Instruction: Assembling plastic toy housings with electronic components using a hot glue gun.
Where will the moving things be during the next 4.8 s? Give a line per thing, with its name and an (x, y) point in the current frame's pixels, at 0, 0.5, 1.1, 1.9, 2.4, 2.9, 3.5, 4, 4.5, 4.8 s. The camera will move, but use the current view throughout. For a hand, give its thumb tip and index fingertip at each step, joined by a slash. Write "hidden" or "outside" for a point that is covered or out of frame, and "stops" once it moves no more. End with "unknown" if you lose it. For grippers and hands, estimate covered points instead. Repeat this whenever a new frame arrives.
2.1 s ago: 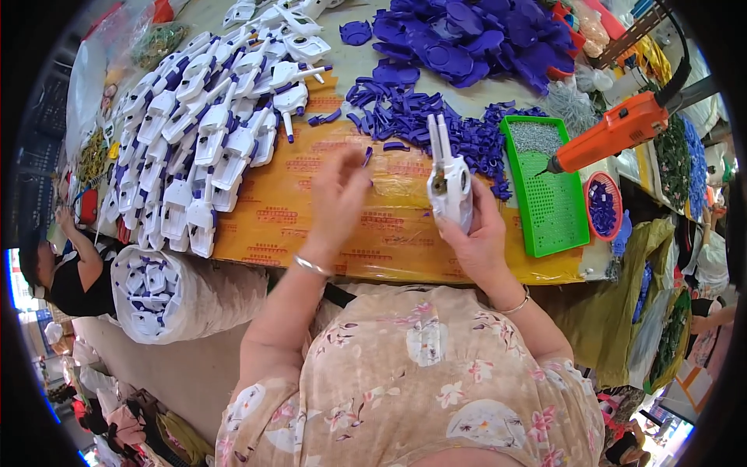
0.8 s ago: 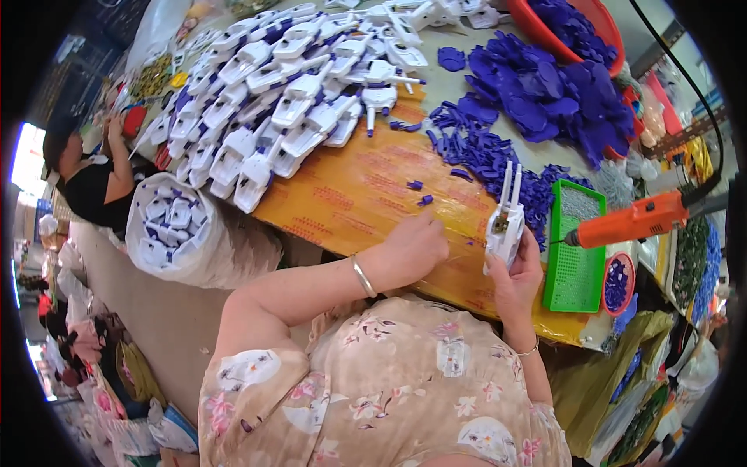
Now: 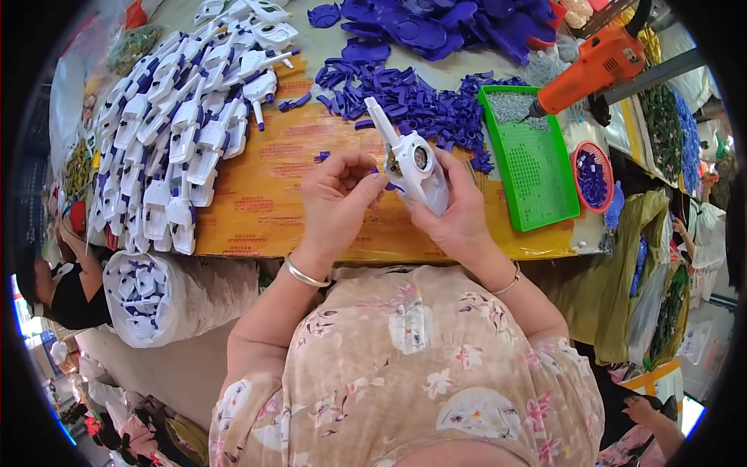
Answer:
white toy walkie-talkie housing: (417, 170) (417, 175) (415, 181) (411, 183) (403, 188) (403, 190) (397, 191) (396, 183) (383, 189) (376, 175)
small purple button piece: (376, 173) (385, 172) (380, 176) (375, 189) (375, 194) (375, 196) hidden hidden hidden hidden
left hand: (381, 174)/(380, 163) (387, 176)/(386, 164) (391, 185)/(384, 170) (386, 199)/(394, 158) (386, 203)/(392, 159) unknown
right hand: (411, 200)/(430, 152) (408, 201)/(426, 158) (406, 209)/(428, 157) (408, 213)/(425, 160) (406, 218)/(423, 165) (406, 219)/(426, 166) (405, 218)/(419, 167) (412, 206)/(429, 162) (420, 211)/(423, 197) (420, 185)/(413, 189)

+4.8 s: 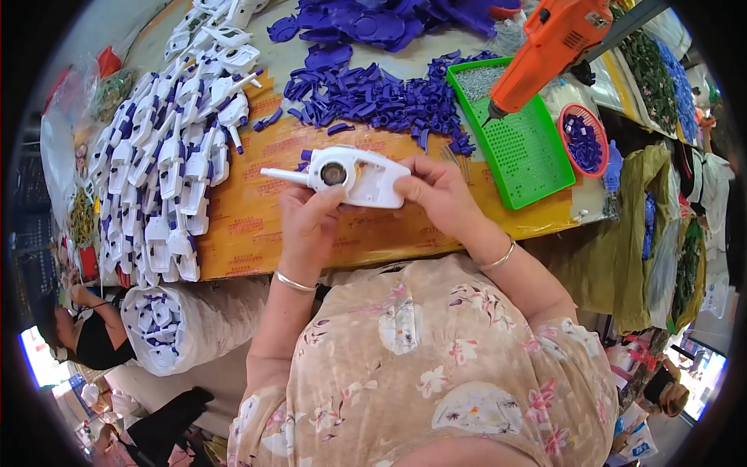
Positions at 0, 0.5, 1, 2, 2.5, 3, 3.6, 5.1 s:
white toy walkie-talkie housing: (354, 177) (357, 165) (371, 192) (380, 196) (376, 208) (350, 231) (368, 239) (382, 233)
small purple button piece: hidden hidden (348, 198) (357, 180) hidden hidden hidden hidden
left hand: (339, 191)/(342, 165) (342, 165)/(349, 158) (373, 210)/(373, 179) (358, 214)/(349, 184) (356, 163)/(362, 162) (333, 157)/(341, 165) (354, 170)/(360, 177) (396, 197)/(394, 198)
right hand: (398, 180)/(393, 185) (398, 157)/(389, 171) (388, 195)/(382, 162) (391, 181)/(390, 174) (374, 211)/(383, 186) (567, 119)/(564, 116) (572, 130)/(571, 122) (404, 172)/(394, 167)

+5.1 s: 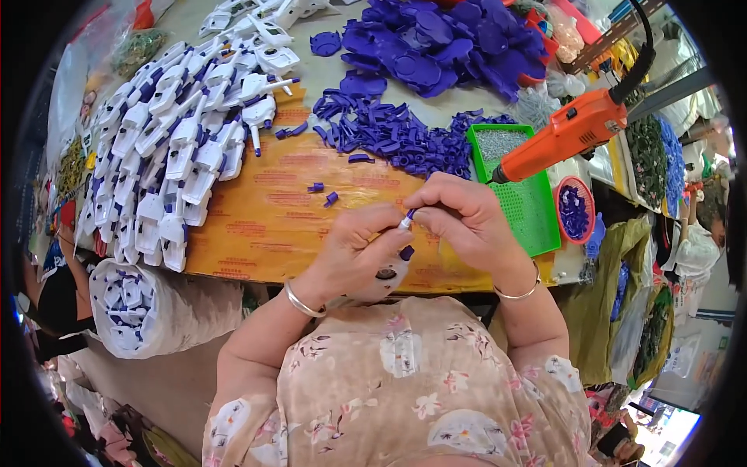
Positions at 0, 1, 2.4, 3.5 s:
white toy walkie-talkie housing: (388, 266) (373, 230) (355, 219) (358, 218)
small purple antenna cap: (411, 215) (342, 152) (336, 147) (319, 141)
purple faceplate cover: hidden hidden (439, 88) (395, 207)
left hand: (407, 236)/(405, 237) (350, 156)/(360, 161) (347, 197)/(361, 189) (327, 180)/(357, 175)
right hand: (422, 215)/(414, 208) (393, 260)/(386, 232) (445, 96)/(443, 88) (394, 238)/(397, 177)

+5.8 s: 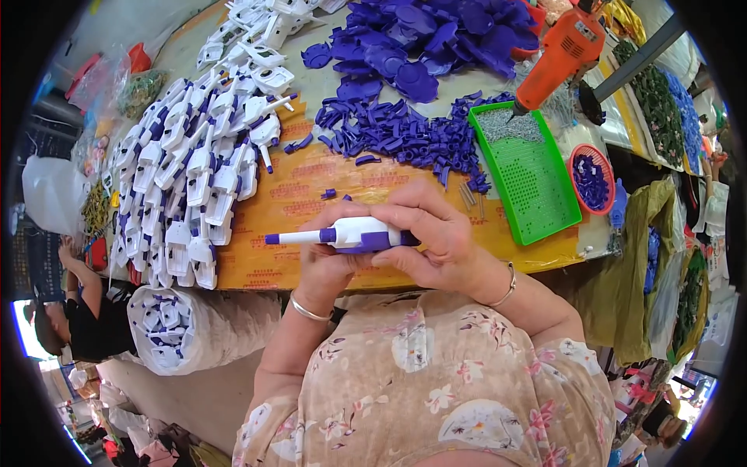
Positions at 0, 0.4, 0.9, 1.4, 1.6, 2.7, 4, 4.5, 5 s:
white toy walkie-talkie housing: (360, 232) (380, 222) (390, 202) (397, 205) (383, 192) hidden hidden hidden hidden
small purple antenna cap: (272, 239) (313, 206) (435, 128) (420, 127) (415, 122) hidden hidden hidden hidden
purple faceplate cover: (371, 243) (389, 234) (392, 205) (397, 205) (384, 191) hidden hidden hidden hidden
white housing shell with antenna: hidden hidden hidden (275, 79) (275, 79) (275, 79) (319, 91) (315, 104) (315, 104)
white front shell with speaker: hidden hidden hidden hidden hidden hidden hidden (241, 44) (225, 32)
left hand: (382, 262)/(365, 211) (388, 247)/(378, 188) (388, 235)/(372, 225) (389, 224)/(392, 207) (375, 214)/(381, 193) (205, 89)/(201, 90) (306, 86)/(309, 73) (232, 32)/(243, 27) (200, 33)/(219, 17)
right hand: (381, 259)/(377, 211) (388, 254)/(392, 198) (414, 190)/(405, 178) (411, 196)/(406, 187) (402, 195)/(398, 181) (400, 217)/(396, 205) (391, 227)/(389, 216) (391, 227)/(389, 216) (396, 212)/(392, 202)

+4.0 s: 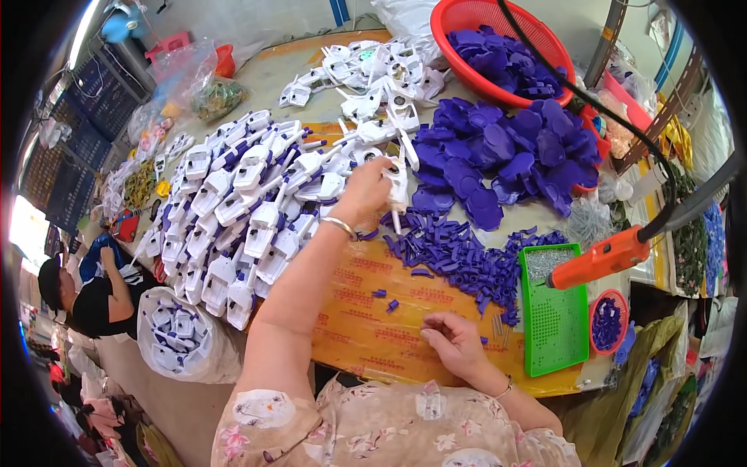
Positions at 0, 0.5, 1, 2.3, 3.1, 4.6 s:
white front shell with speaker: hidden (339, 116) (340, 123) (389, 301) (389, 301) (384, 323)
white back shell with wired circuit board: hidden hidden (385, 209) (444, 340) (350, 338) (390, 343)
left hand: (386, 178)/(390, 164) (334, 102)/(345, 99) (317, 115)/(338, 105) (357, 299)/(349, 285) (330, 325)/(375, 302) (386, 336)/(411, 315)
right hand: (424, 333)/(425, 323) (424, 333)/(425, 322) (433, 322)/(432, 313) (449, 361)/(464, 318) (428, 337)/(421, 315) (443, 336)/(443, 322)

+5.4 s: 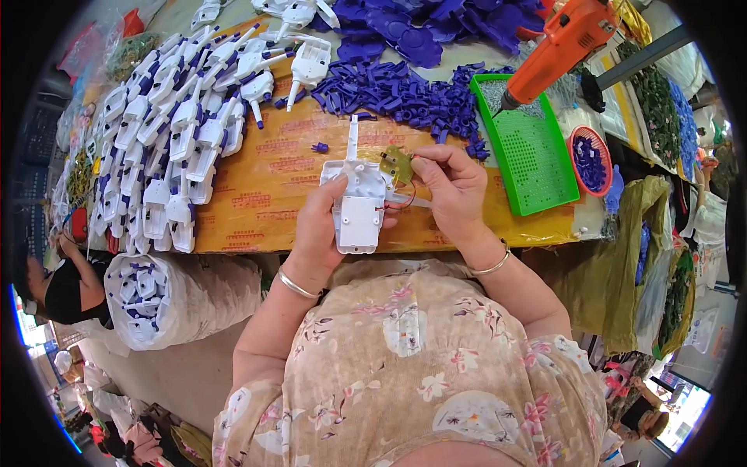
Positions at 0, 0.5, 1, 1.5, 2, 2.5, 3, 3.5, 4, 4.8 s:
white front shell with speaker: (333, 177) hidden hidden hidden hidden hidden hidden (418, 205) (425, 199) (428, 194)
white back shell with wired circuit board: (361, 207) (370, 210) (388, 221) (387, 227) (384, 230) (389, 233) (388, 234) (388, 223) (395, 213) (402, 211)
orange electric screwdriver: (560, 49) (560, 49) (560, 49) (560, 49) (560, 49) (560, 49) (560, 49) (560, 49) (538, 67) (613, 122)
left hand: (340, 175)/(377, 173) (356, 179)/(384, 175) (368, 185)/(393, 181) (381, 216)/(398, 189) (377, 216)/(396, 191) (371, 222)/(395, 191) (374, 221)/(394, 194) (388, 210)/(402, 189) (395, 198)/(408, 180) (399, 199)/(415, 182)
right hand: (418, 164)/(417, 157) (416, 165)/(413, 157) (408, 189)/(410, 182) (407, 196)/(412, 190) (407, 206)/(411, 198) (407, 205)/(409, 196) (403, 203)/(404, 196) (597, 124)/(632, 117) (561, 91)/(561, 46) (585, 147)/(584, 114)

